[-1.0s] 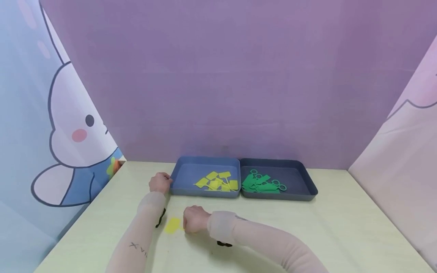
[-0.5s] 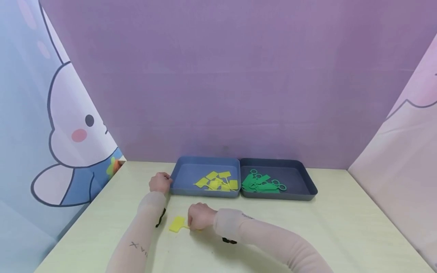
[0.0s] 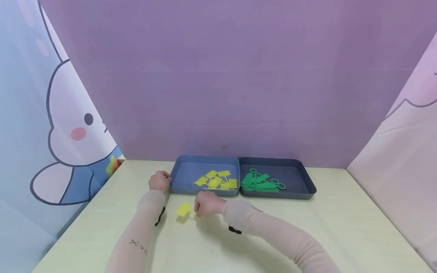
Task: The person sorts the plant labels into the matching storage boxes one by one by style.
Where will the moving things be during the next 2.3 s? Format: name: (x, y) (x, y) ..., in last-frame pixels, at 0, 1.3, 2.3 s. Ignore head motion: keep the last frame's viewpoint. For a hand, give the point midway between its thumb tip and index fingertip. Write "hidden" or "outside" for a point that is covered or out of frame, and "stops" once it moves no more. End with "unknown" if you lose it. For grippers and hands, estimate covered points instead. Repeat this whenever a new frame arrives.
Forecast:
yellow T-shaped plant label: (184, 209) (214, 182) hidden
right hand: (197, 216) (224, 181) unknown

